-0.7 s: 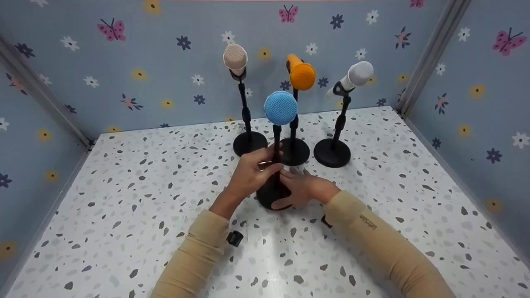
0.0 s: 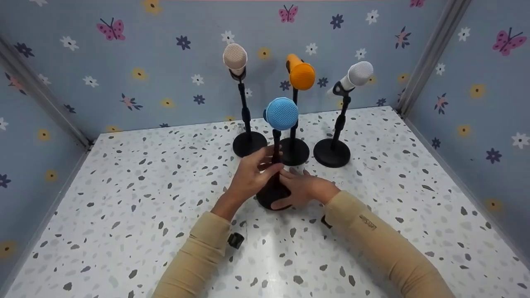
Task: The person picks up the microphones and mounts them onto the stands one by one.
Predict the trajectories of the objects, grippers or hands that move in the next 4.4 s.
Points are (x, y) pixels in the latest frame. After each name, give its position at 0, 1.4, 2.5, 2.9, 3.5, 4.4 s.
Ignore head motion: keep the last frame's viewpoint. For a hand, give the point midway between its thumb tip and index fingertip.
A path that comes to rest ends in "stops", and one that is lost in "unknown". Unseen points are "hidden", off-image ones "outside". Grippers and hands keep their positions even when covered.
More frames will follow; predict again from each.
left hand: (275, 155) (276, 156) (277, 159) (278, 159) (277, 159) (264, 182)
right hand: (268, 183) (267, 182) (268, 184) (269, 183) (268, 182) (285, 189)

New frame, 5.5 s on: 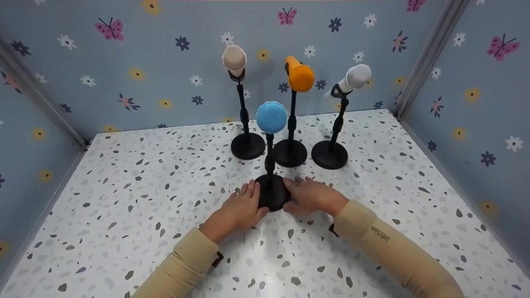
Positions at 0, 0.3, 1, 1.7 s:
black stand with blue microphone: (270, 156) (253, 154) (213, 136) (206, 129)
left hand: (257, 190) (244, 189) (211, 172) (204, 165)
right hand: (278, 188) (264, 186) (230, 169) (224, 162)

